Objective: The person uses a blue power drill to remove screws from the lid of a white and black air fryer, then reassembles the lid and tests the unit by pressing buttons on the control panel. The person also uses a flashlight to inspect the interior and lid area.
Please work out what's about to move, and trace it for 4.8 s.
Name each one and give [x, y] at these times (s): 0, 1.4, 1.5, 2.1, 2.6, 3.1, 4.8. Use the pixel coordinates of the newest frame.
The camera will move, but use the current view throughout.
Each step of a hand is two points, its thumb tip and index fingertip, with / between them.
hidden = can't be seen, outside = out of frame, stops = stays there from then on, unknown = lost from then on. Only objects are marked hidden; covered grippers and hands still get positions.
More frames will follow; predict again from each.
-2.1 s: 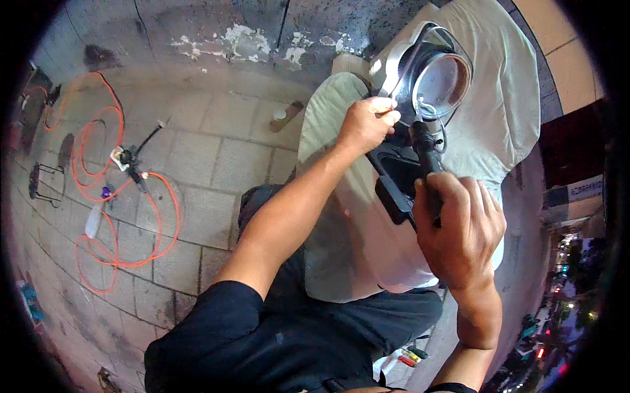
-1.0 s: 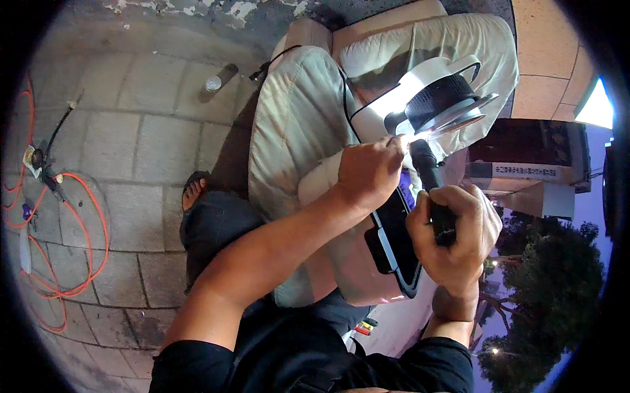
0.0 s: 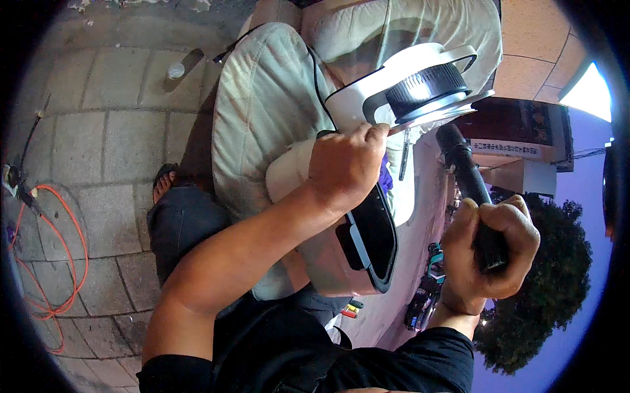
black flashlight: [471, 189] [502, 204] [499, 204] [462, 181] [464, 183] [459, 240] [467, 234]
air fryer lid with glass rim and handle: [425, 90] [423, 89] [424, 88] [408, 79] [402, 70] [423, 108] [400, 126]
left hand: [381, 141]/[379, 131] [359, 138]/[352, 125] [358, 137]/[351, 124] [340, 114]/[337, 105] [386, 66]/[374, 41] [393, 109]/[397, 100] [353, 175]/[371, 189]
right hand: [464, 205]/[473, 223] [489, 211]/[509, 224] [484, 212]/[504, 223] [456, 190]/[472, 189] [461, 186]/[468, 182] [450, 258]/[461, 248] [471, 249]/[467, 239]

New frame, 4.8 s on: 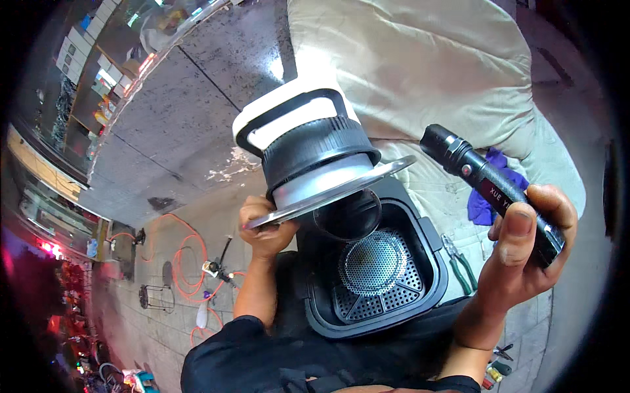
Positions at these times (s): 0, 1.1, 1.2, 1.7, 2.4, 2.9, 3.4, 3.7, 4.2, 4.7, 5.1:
black flashlight: [490, 187] [466, 173] [464, 168] [464, 163] [483, 186] [498, 182] [483, 180] [473, 178] [456, 175] [424, 191] [428, 186]
air fryer lid with glass rim and handle: [315, 155] [274, 207] [270, 208] [293, 213] [335, 192] [331, 144] [328, 129] [329, 123] stops
left hand: [296, 208]/[270, 211] [259, 237]/[249, 242] [259, 238]/[249, 243] [269, 240]/[259, 243] [292, 223]/[282, 230] [294, 191]/[283, 193] [290, 160]/[276, 160] [293, 148]/[280, 146] [295, 150]/[284, 151] [295, 145]/[285, 151] [295, 145]/[285, 151]
right hand: [511, 214]/[533, 193] [480, 162]/[481, 156] [478, 155]/[476, 151] [484, 153]/[477, 145] [511, 186]/[509, 170] [527, 187]/[526, 170] [511, 181]/[509, 165] [497, 177]/[499, 162] [469, 178]/[474, 164] [426, 198]/[441, 176] [430, 193]/[444, 173]

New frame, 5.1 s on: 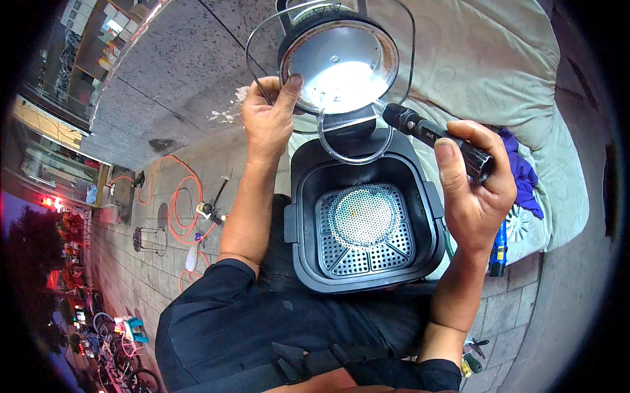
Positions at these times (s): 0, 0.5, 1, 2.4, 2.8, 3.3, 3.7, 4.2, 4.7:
black flashlight: [436, 138] [440, 139] [443, 134] [420, 116] [408, 117] [405, 123] [396, 129] [395, 135] [402, 148]
air fryer lid with glass rim and handle: [337, 61] [340, 62] [338, 58] [277, 48] [262, 51] [256, 49] [240, 54] [217, 64] [228, 70]
left hand: [298, 80]/[287, 86] [296, 88]/[286, 86] [298, 83]/[290, 89] [249, 82]/[261, 75] [235, 91]/[248, 87] [229, 92]/[248, 82] [224, 105]/[227, 91] [205, 113]/[213, 105] [214, 120]/[230, 104]
right hand: [438, 146]/[456, 128] [447, 144]/[458, 129] [445, 135]/[451, 124] [435, 114]/[421, 119] [422, 117]/[404, 121] [416, 119]/[398, 130] [407, 122]/[389, 126] [409, 131]/[391, 131] [415, 151]/[404, 146]

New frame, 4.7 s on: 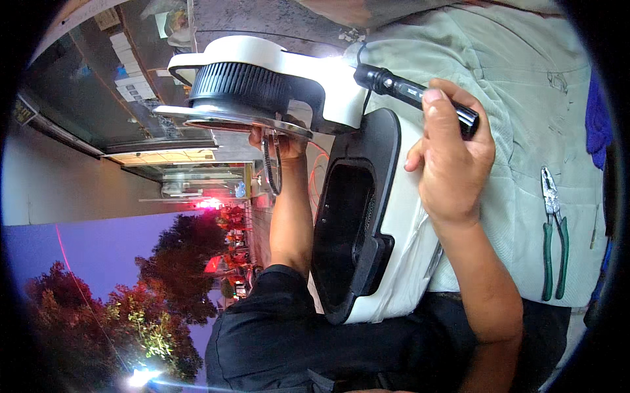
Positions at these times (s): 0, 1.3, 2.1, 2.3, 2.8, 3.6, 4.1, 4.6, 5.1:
black flashlight: [415, 95] [434, 86] [411, 99] [407, 107] [402, 113] [431, 81] [417, 95] [412, 113] [102, 194]
air fryer lid with glass rim and handle: [239, 88] [239, 82] [246, 92] [246, 94] [237, 99] [248, 93] [255, 91] [265, 104] [298, 92]
left hand: [252, 131]/[257, 113] [250, 125]/[256, 107] [247, 145]/[258, 112] [248, 148]/[258, 115] [260, 134]/[273, 102] [258, 136]/[266, 105] [262, 138]/[268, 105] [269, 155]/[271, 121] [298, 149]/[298, 116]
right hand: [433, 93]/[427, 87] [446, 46]/[445, 79] [414, 98]/[418, 69] [408, 117]/[421, 74] [410, 113]/[410, 88] [467, 76]/[457, 57] [466, 102]/[455, 66] [483, 142]/[473, 72] [177, 212]/[126, 179]

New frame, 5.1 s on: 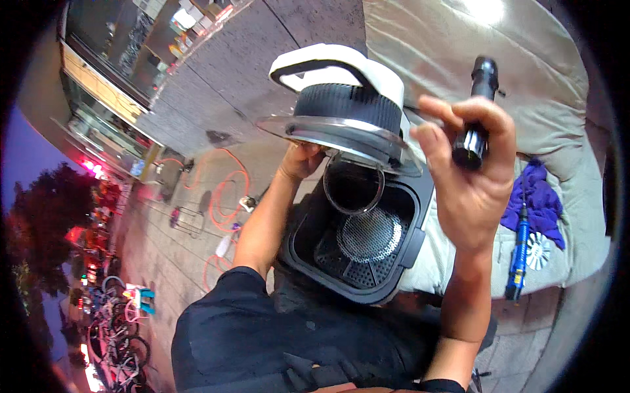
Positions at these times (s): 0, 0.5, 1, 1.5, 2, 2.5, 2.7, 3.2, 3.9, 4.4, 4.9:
black flashlight: [477, 110] [361, 121] [358, 207] [393, 273] [478, 269] [513, 316] [507, 182] [430, 61] [409, 120] [416, 133] [399, 129]
white and black air fryer body: [356, 234] [356, 234] [356, 234] [361, 243] [379, 234] [387, 240] [404, 244] [378, 237] [377, 236] [389, 254] [385, 246]
air fryer lid with glass rim and handle: [343, 110] [344, 147] [340, 203] [363, 213] [405, 213] [413, 228] [440, 238] [377, 233] [363, 227] [386, 247] [391, 254]
left hand: [314, 148]/[323, 125] [334, 166]/[331, 154] [324, 191]/[326, 181] [326, 180]/[343, 177] [346, 214]/[352, 199] [357, 215]/[346, 190] [379, 169]/[387, 165] [357, 232]/[375, 191] [320, 272]/[350, 214] [308, 298]/[351, 235] [316, 283]/[348, 225]
right hand: [423, 132]/[453, 103] [337, 147]/[332, 116] [341, 247]/[332, 252] [368, 297]/[361, 303] [451, 291]/[442, 299] [467, 338]/[484, 342] [483, 262]/[518, 221] [421, 32]/[426, 45] [394, 68]/[403, 102] [394, 70]/[408, 106] [381, 74]/[401, 100]

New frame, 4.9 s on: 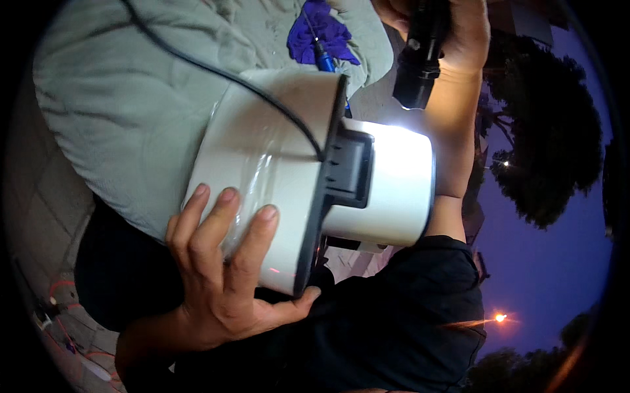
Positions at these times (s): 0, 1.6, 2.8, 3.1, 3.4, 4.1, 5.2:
black flashlight: [424, 41] [489, 213] [265, 264] [286, 251] [287, 261] [305, 299] [335, 262]
white and black air fryer body: [271, 177] [291, 217] [211, 217] [229, 159] [241, 158] [276, 153] [271, 147]
air fryer lid with glass rim and handle: [389, 192] [344, 171] [331, 217] [351, 134] [358, 130] [400, 138] [397, 142]
left hand: [293, 288]/[272, 215] [231, 203]/[180, 115] [271, 273]/[293, 279] [302, 283]/[305, 275] [304, 283]/[312, 282] [311, 320]/[323, 326] [341, 285]/[347, 289]
right hand: outside [501, 248]/[507, 175] [340, 248]/[400, 116] [349, 170]/[350, 36] [365, 186]/[373, 56] [406, 182]/[406, 79] [400, 183]/[401, 90]

